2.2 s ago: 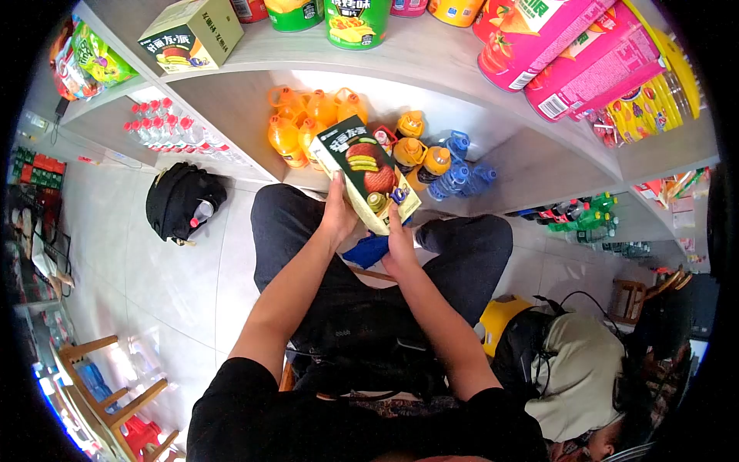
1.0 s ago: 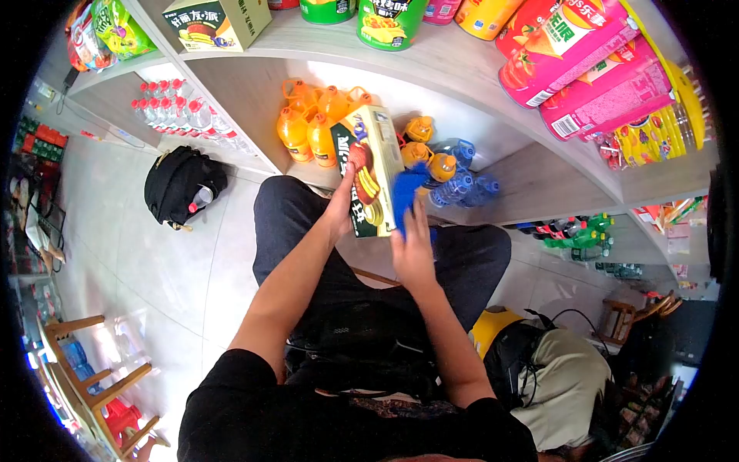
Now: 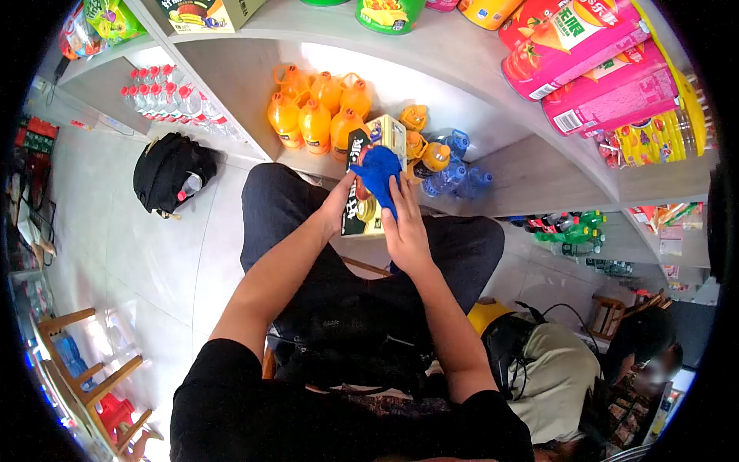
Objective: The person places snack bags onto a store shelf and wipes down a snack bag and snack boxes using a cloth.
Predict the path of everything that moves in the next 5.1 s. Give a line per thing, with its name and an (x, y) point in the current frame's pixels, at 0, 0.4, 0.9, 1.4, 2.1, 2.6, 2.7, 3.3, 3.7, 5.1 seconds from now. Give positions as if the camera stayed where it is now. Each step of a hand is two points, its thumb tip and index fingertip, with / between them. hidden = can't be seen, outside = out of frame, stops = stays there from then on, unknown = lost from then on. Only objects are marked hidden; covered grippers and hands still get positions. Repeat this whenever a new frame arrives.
green and cream Choco Pie box: (373, 173) (365, 172) (357, 167) (354, 159) (370, 192) (378, 192) stops
blue cloth: (379, 173) (375, 186) (371, 178) (337, 204) (395, 170) (405, 193) (404, 195) (402, 200) (407, 201) (409, 203)
left hand: (355, 166)/(382, 177) (345, 165)/(378, 174) (341, 164)/(375, 173) (330, 160)/(364, 157) (355, 164)/(381, 176) (357, 171)/(377, 181) (358, 172)/(377, 182) (357, 173)/(376, 183) (359, 177)/(378, 186) (359, 179)/(380, 188)
right hand: (387, 209)/(395, 177) (376, 216)/(393, 185) (363, 216)/(376, 188) (343, 240)/(338, 218) (407, 170)/(407, 156) (421, 181)/(412, 174) (421, 184)/(412, 177) (404, 215)/(419, 175) (396, 221)/(421, 184) (403, 217)/(420, 188)

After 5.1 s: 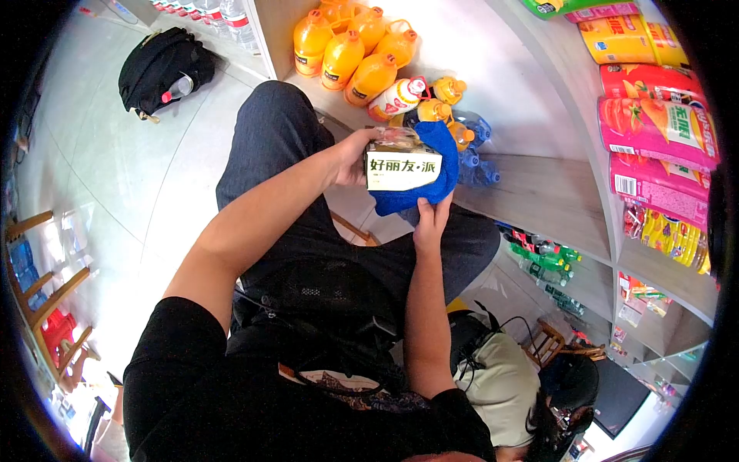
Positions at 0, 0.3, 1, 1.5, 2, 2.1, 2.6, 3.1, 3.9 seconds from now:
blue cloth: (431, 181) (431, 181) (431, 182) (431, 182) (431, 181) (431, 181) (432, 181) (431, 180) (373, 153)
right hand: (420, 194)/(447, 170) (419, 195)/(447, 170) (420, 194)/(446, 169) (419, 193)/(444, 170) (419, 195)/(444, 169) (419, 195)/(443, 170) (419, 194)/(444, 170) (423, 191)/(442, 171) (355, 199)/(371, 166)

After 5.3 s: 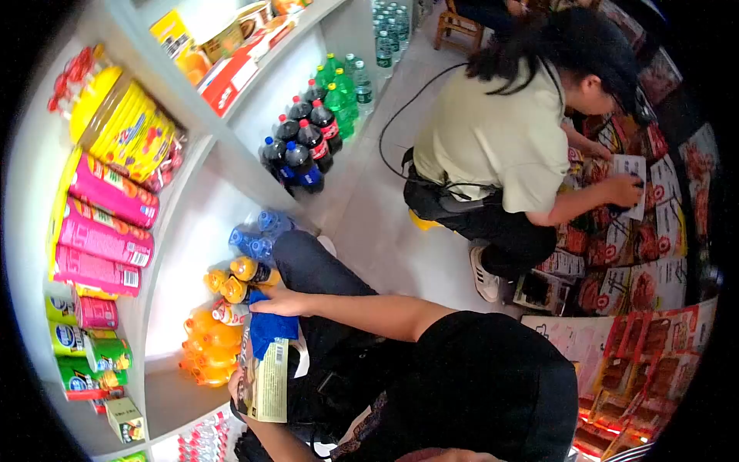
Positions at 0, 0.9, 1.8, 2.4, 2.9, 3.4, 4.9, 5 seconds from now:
green and cream Choco Pie box: (264, 370) (379, 302) (509, 202) (527, 199) (519, 205) (507, 210) (489, 211) (491, 211)
blue cloth: (271, 325) (418, 264) (459, 244) (477, 234) (473, 243) (462, 258) (446, 267) (448, 267)
left hand: (240, 367)/(252, 354) (355, 279)/(384, 293) (363, 318)/(372, 311) (364, 325)/(370, 321) stops
right hand: (251, 307)/(256, 308) (411, 297)/(409, 252) (475, 244)/(481, 227) (502, 228)/(494, 214) (494, 237)/(490, 223) (480, 250)/(475, 237) (464, 261)/(465, 244) (465, 262)/(464, 245)

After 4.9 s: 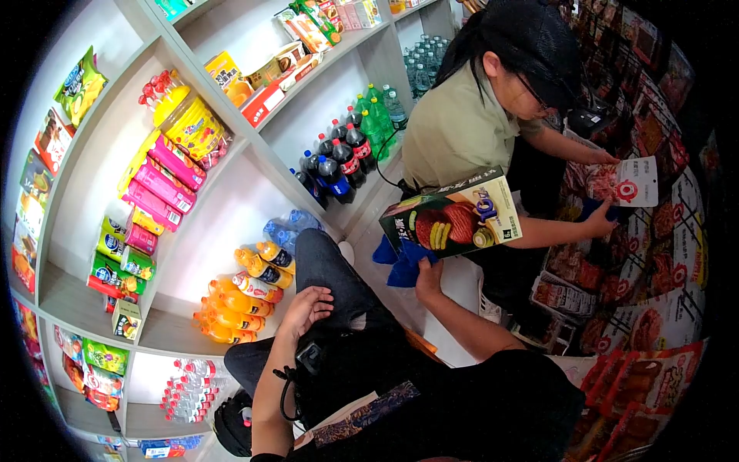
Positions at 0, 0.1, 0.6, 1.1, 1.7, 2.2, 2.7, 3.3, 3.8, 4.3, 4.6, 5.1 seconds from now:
green and cream Choco Pie box: (451, 216) (452, 215) (450, 217) (450, 217) (456, 212) (451, 218) (451, 222) (449, 225) (443, 227) (467, 227) (500, 238) (519, 282)
blue cloth: (403, 261) (403, 260) (402, 261) (401, 261) (409, 258) (407, 264) (407, 266) (406, 267) (404, 270) (419, 290) (427, 300) (425, 304)
left hand: (318, 292)/(327, 292) (319, 292)/(328, 292) (320, 293)/(328, 291) (320, 293)/(328, 292) (320, 293)/(328, 292) (320, 292)/(328, 292) (320, 293)/(327, 292) (320, 293)/(327, 291) (360, 263)/(360, 250) (473, 262)/(474, 200) (484, 278)/(496, 209) (515, 269)/(514, 230)
right hand: (417, 256)/(428, 245) (417, 257)/(427, 246) (414, 258)/(428, 247) (416, 258)/(425, 248) (427, 252)/(433, 245) (425, 259)/(432, 250) (425, 259)/(427, 252) (418, 263)/(430, 250) (409, 268)/(426, 251) (407, 276)/(430, 255) (420, 299)/(432, 276) (420, 303)/(434, 282)

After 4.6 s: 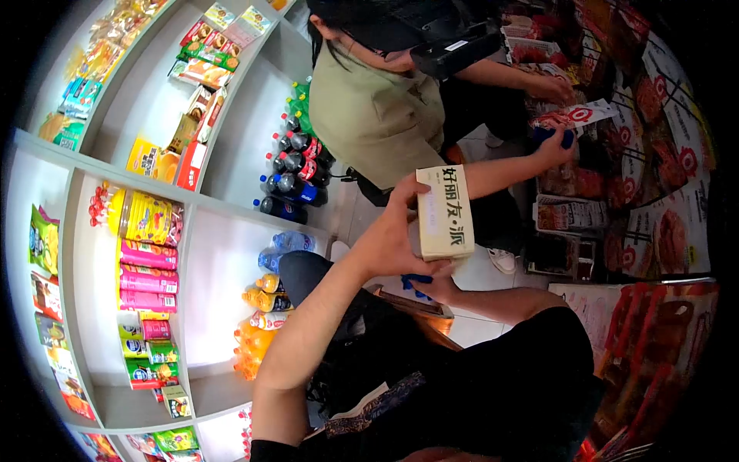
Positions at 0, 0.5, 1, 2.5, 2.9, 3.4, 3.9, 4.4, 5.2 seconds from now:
green and cream Choco Pie box: (443, 214) (486, 255) (491, 260) (473, 259) (468, 261) (464, 259) (466, 259) (466, 260) (454, 256)
left hand: (441, 264)/(425, 183) (467, 249)/(465, 189) (478, 249)/(469, 195) (463, 238)/(443, 184) (459, 239)/(442, 185) (457, 237)/(437, 184) (459, 237)/(438, 186) (459, 236)/(437, 184) (451, 239)/(429, 186)
right hand: (408, 284)/(413, 256) (412, 286)/(419, 260) (412, 287)/(419, 263) (405, 294)/(410, 275) stops

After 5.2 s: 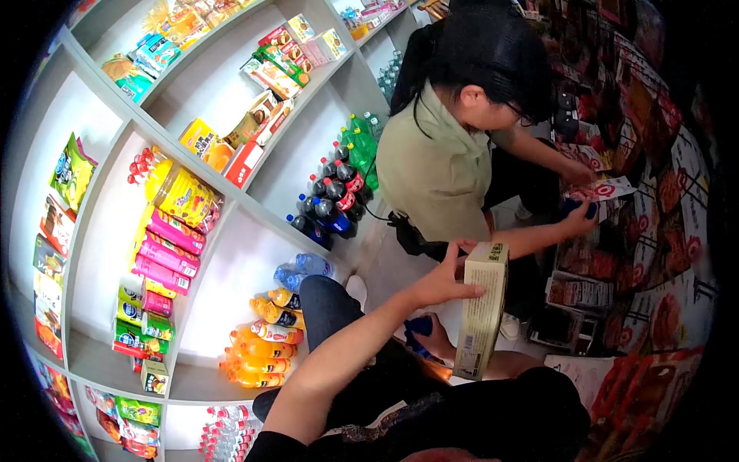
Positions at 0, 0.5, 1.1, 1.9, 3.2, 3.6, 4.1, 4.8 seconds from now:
green and cream Choco Pie box: (482, 307) (481, 306) (482, 306) (480, 306) (446, 293) (399, 285) (373, 285) (355, 274)
blue cloth: (418, 331) (418, 330) (418, 329) (418, 329) (410, 324) (427, 314) (405, 296) (396, 287)
left hand: (483, 292)/(472, 244) (482, 291)/(472, 243) (481, 291)/(471, 243) (481, 292)/(470, 244) (447, 298)/(432, 240) (400, 290)/(378, 237) (378, 297)/(347, 246) (367, 284)/(326, 235)

